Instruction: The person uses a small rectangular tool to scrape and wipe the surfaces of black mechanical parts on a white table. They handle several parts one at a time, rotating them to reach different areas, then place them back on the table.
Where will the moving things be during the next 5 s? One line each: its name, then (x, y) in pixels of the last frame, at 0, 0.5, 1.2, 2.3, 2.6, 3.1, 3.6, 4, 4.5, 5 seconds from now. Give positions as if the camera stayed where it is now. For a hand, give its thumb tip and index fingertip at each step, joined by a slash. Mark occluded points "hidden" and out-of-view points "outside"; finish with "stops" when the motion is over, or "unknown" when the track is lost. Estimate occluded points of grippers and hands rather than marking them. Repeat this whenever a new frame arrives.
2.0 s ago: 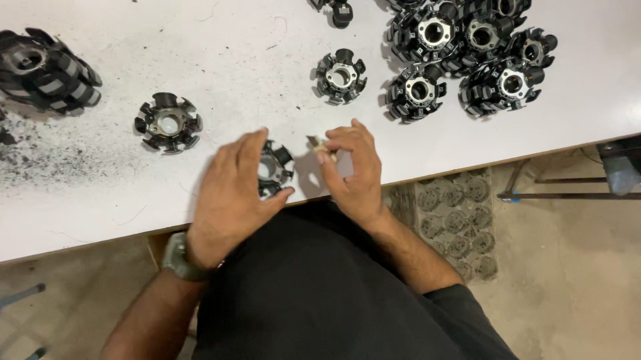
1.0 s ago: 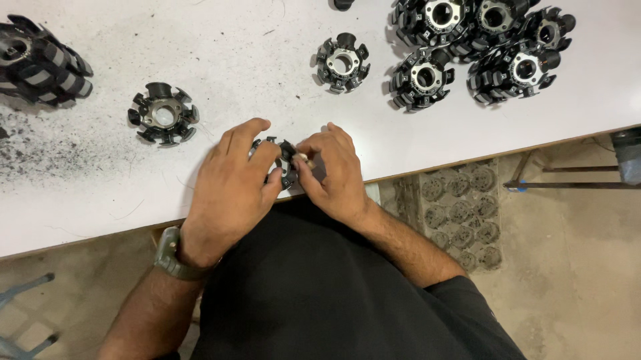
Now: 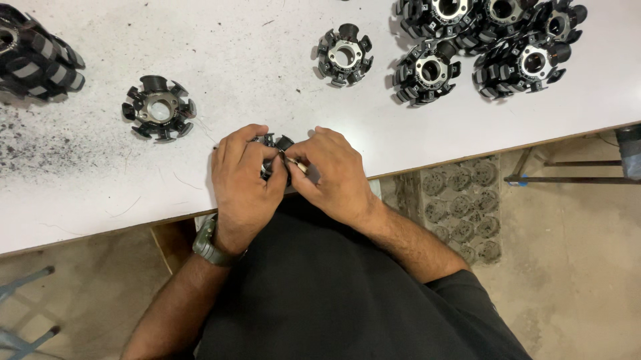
small rectangular scraper blade: (296, 164) (297, 165) hidden (299, 168) (296, 165) (295, 167) (290, 167) (330, 156) (344, 115) (297, 159)
black stator with metal hub: (272, 160) (275, 161) (276, 160) (278, 168) (276, 168) (276, 168) (276, 167) (310, 154) (349, 97) (351, 100)
black stator with metal hub: (158, 108) (158, 108) (158, 108) (158, 108) (158, 108) (158, 108) (158, 108) (158, 108) (255, 160) (256, 160)
left hand: (277, 161)/(273, 157) (276, 162)/(270, 159) (270, 156)/(260, 146) (264, 155)/(265, 144) (263, 158)/(264, 147) (262, 162)/(261, 155) (262, 167)/(261, 161) (222, 139)/(186, 123) (270, 191)/(248, 132) (229, 180)/(217, 172)
right hand: (291, 164)/(293, 156) (291, 165)/(291, 155) (295, 157)/(297, 152) (290, 169)/(291, 161) (289, 168)/(289, 160) (289, 170)/(288, 160) (285, 169)/(284, 161) (319, 150)/(321, 144) (339, 117)/(347, 112) (288, 158)/(291, 153)

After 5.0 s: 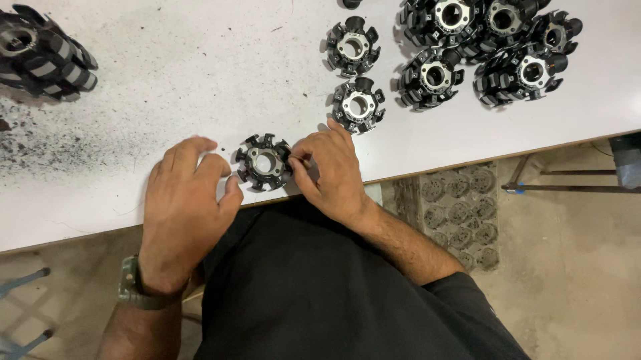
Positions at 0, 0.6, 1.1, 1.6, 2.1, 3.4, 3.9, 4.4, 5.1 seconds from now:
small rectangular scraper blade: (303, 161) (296, 170) (291, 172) (293, 172) (301, 167) (299, 166) (297, 167) (298, 171) (285, 180)
black stator with metal hub: (263, 162) (267, 166) (266, 166) (268, 166) (265, 167) (272, 171) (276, 173) (278, 177) (272, 179)
left hand: (237, 181)/(226, 173) (267, 168)/(264, 157) (273, 171)/(269, 163) (270, 168)/(264, 164) (254, 165)/(243, 156) (256, 162)/(255, 153) (263, 167)/(263, 158) (267, 167)/(264, 158) (255, 178)/(253, 174)
right hand: (295, 161)/(298, 155) (291, 173)/(291, 162) (285, 172)/(287, 163) (286, 174)/(286, 162) (291, 168)/(294, 158) (289, 169)/(291, 160) (288, 170)/(291, 161) (288, 175)/(291, 167) (285, 186)/(283, 178)

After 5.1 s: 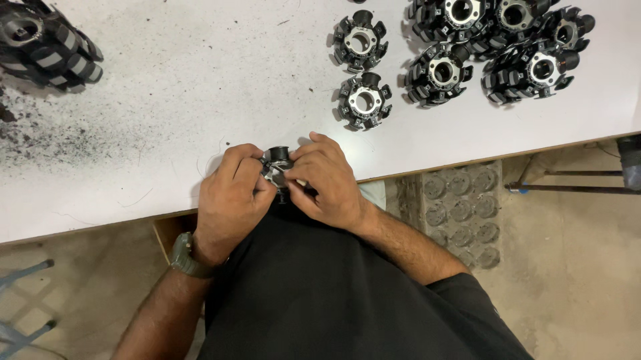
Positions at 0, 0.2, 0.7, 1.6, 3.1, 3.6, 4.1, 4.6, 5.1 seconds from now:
small rectangular scraper blade: (290, 175) (287, 174) (380, 137) (428, 129) (359, 133) (359, 133) (365, 127) (371, 121) (269, 186)
black stator with metal hub: (365, 101) (365, 101) (365, 101) (372, 63) outside (551, 6) outside stops
black stator with metal hub: (277, 174) (276, 173) (283, 172) (369, 53) outside outside outside stops
black stator with metal hub: (360, 41) (360, 41) (360, 41) (371, 76) outside (539, 18) outside stops
stack of black stators: (438, 75) (438, 75) (438, 75) (438, 75) (434, 77) (540, 54) (622, 5) stops
stack of black stators: (529, 73) (529, 73) (529, 73) (529, 73) (525, 86) (613, 65) outside stops
stack of black stators: (450, 18) (450, 18) (450, 18) (450, 18) (452, 19) (592, 23) outside stops
stack of black stators: (507, 22) (507, 22) (507, 22) (507, 22) (514, 27) outside outside stops
stack of black stators: (565, 31) (565, 31) (565, 31) (565, 31) (583, 23) outside outside hidden hidden
left hand: (260, 173)/(259, 169) (259, 174)/(258, 170) (307, 189)/(263, 129) (388, 92)/(381, 11) (439, 46)/outside (522, 33)/outside (416, 141)/(438, 98) (286, 167)/(258, 106) (229, 202)/(222, 156)
right hand: (290, 181)/(289, 173) (283, 178)/(284, 172) (373, 146)/(385, 140) (423, 135)/(439, 129) (405, 110)/(510, 57) (507, 77)/(624, 22) (560, 50)/(609, 33) (363, 126)/(374, 115) (265, 185)/(270, 176)

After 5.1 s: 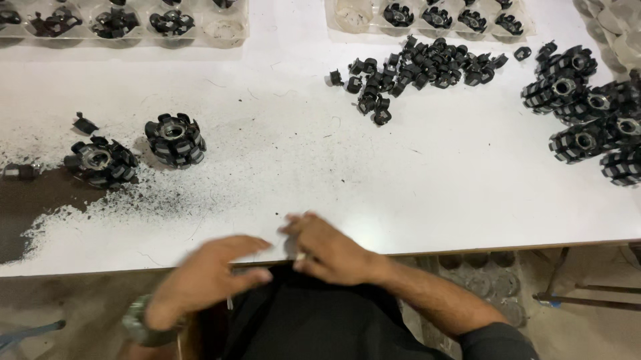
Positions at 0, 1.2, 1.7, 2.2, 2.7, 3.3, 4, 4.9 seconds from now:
small rectangular scraper blade: (301, 257) (360, 227) (368, 223) (343, 232) (337, 235) stops
black stator with metal hub: (173, 132) (228, 197) (317, 226) (316, 229) stops
black stator with metal hub: (176, 146) (241, 203) (239, 198) stops
black stator with metal hub: (181, 158) (253, 208) (258, 206) stops
left hand: (268, 266)/(268, 228) (242, 226)/(235, 164) (338, 246)/(317, 187) (320, 231)/(318, 221) (319, 232)/(319, 223) (319, 230)/(314, 228) (317, 229)/(317, 220) (318, 230)/(313, 229)
right hand: (298, 255)/(303, 248) (354, 229)/(359, 221) (367, 232)/(373, 220) (340, 237)/(345, 228) (332, 237)/(335, 226) stops

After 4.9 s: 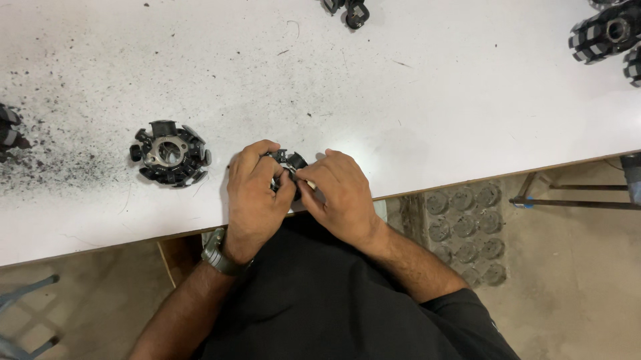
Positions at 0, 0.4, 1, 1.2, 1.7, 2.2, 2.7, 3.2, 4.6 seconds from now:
small rectangular scraper blade: (307, 183) (309, 182) (315, 175) (314, 175) (309, 183) (307, 185) (304, 174) (373, 120) (312, 194)
black stator with metal hub: (285, 175) (283, 177) (286, 176) (287, 177) (291, 180) (290, 181) (299, 180) (376, 104) (376, 105)
black stator with metal hub: (168, 152) (168, 152) (168, 152) (168, 152) (168, 152) (168, 152) (168, 152) (231, 162) (286, 186)
left hand: (285, 176)/(278, 175) (279, 168)/(271, 169) (277, 170)/(272, 157) (276, 174)/(279, 159) (279, 169)/(280, 159) (272, 179)/(272, 170) (272, 183)/(265, 172) (258, 189)/(216, 110) (288, 187)/(283, 185)
right hand: (300, 182)/(301, 173) (303, 182)/(303, 172) (305, 176)/(309, 169) (305, 176)/(308, 170) (301, 186)/(302, 177) (299, 188)/(300, 177) (309, 180)/(310, 171) (368, 126)/(376, 116) (303, 196)/(305, 186)

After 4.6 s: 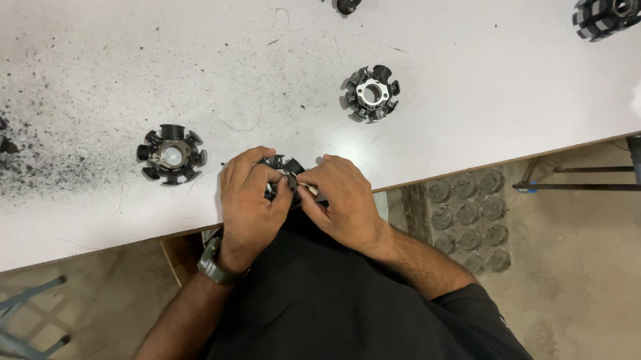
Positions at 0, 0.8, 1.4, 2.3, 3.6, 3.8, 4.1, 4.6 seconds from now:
small rectangular scraper blade: (309, 188) (312, 188) (297, 184) (291, 186) (294, 185) (293, 185) (290, 185) (299, 185)
black stator with metal hub: (282, 180) (275, 180) (274, 182) (266, 181) stops
left hand: (284, 181)/(278, 179) (266, 181)/(260, 179) (270, 177)/(267, 168) (269, 186)/(267, 178) (266, 185)/(259, 176) (267, 182)/(262, 172) (267, 184)/(263, 175) (270, 177)/(264, 173)
right hand: (299, 190)/(301, 179) (303, 188)/(304, 178) (288, 187)/(288, 176) (283, 188)/(283, 175) (286, 187)/(287, 176) (284, 186)/(285, 175) (284, 187)/(283, 176) (289, 187)/(291, 175)

